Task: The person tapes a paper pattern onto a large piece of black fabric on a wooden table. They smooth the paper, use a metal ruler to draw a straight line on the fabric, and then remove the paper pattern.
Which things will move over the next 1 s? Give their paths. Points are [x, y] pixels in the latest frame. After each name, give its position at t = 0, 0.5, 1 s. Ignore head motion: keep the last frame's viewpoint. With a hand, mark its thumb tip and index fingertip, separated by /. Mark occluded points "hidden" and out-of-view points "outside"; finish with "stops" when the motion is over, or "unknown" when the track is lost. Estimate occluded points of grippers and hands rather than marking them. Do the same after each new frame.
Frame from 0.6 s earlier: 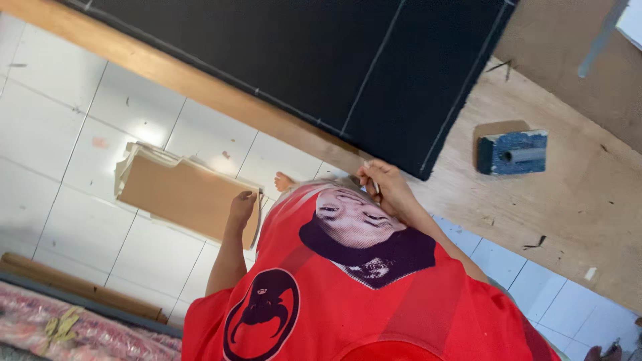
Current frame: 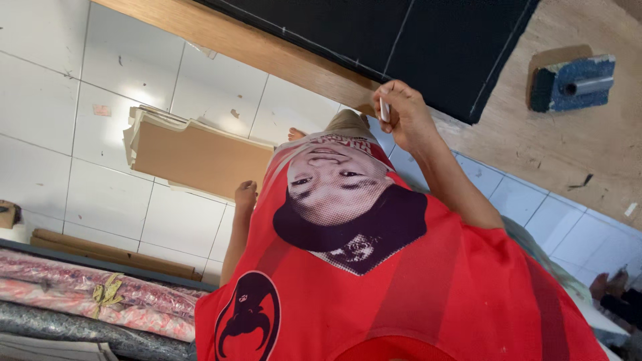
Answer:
white tailor's chalk: [384, 109] [331, 117] hidden
left hand: [257, 174]/[256, 174] [243, 175]/[239, 174] [213, 181]/[214, 182]
right hand: [382, 91]/[380, 98] [305, 103]/[307, 103] [201, 88]/[208, 92]

